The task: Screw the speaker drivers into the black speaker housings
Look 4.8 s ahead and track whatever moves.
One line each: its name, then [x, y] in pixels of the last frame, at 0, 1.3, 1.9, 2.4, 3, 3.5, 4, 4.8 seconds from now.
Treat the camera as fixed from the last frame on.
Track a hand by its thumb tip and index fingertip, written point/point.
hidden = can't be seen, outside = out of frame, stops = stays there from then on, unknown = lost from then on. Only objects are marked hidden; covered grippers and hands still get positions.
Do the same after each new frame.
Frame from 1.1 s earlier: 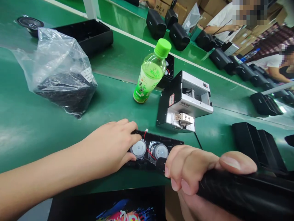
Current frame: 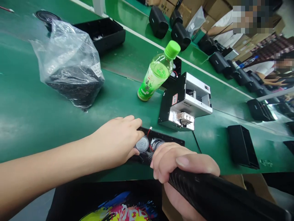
black electric screwdriver: [216, 195] outside outside hidden [218, 122] [214, 124] [269, 128] hidden
black speaker housing with two drivers: [150, 147] [163, 151] [163, 151] [163, 151] [162, 151] stops
left hand: [135, 150]/[136, 142] [149, 146]/[156, 134] [131, 161]/[154, 120] [137, 165]/[156, 124] [137, 167]/[155, 129] [138, 166]/[154, 130] [139, 165]/[153, 134] [134, 162]/[151, 126]

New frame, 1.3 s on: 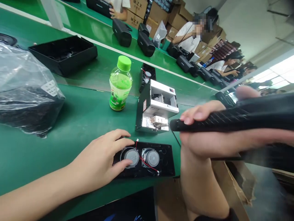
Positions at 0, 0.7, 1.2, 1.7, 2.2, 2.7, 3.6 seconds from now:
black electric screwdriver: [239, 119] [218, 106] [166, 132] [145, 135] [140, 139] [171, 137] hidden
left hand: [125, 159]/[132, 144] [110, 180]/[126, 131] [115, 184]/[128, 135] [115, 186]/[129, 139] [115, 186]/[129, 140] [116, 183]/[128, 145] [112, 181]/[126, 137]
right hand: outside/[233, 88] [260, 107]/[203, 89] unknown

